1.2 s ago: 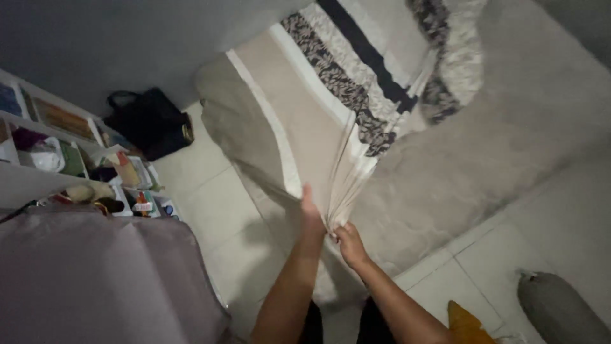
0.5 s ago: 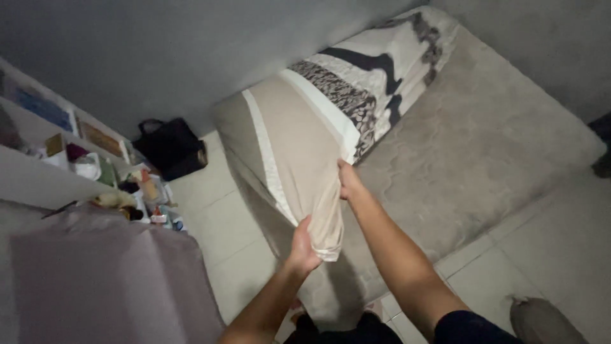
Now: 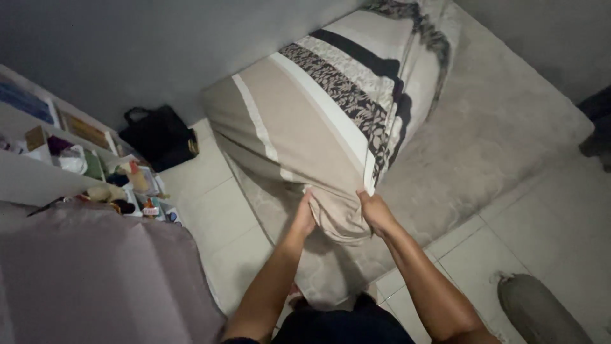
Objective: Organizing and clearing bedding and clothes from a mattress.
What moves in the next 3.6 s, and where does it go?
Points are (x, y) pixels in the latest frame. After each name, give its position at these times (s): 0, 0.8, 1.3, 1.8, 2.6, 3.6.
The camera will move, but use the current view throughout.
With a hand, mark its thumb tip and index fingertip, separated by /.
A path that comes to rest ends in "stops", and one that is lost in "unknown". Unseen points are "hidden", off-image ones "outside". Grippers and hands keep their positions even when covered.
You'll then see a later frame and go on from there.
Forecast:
beige, black and white patterned bedsheet: (334, 105) (338, 119) (368, 95) (394, 128) (352, 184) (367, 209)
left hand: (308, 188)/(323, 186) (301, 182)/(306, 190) (381, 211)/(377, 209) (365, 245)/(368, 244) (290, 204)/(304, 205) (348, 228)/(342, 232)
right hand: (361, 189)/(358, 205) (364, 193)/(361, 197) (364, 177)/(349, 175) (381, 178)/(377, 180) (344, 206)/(333, 208) (413, 243)/(408, 237)

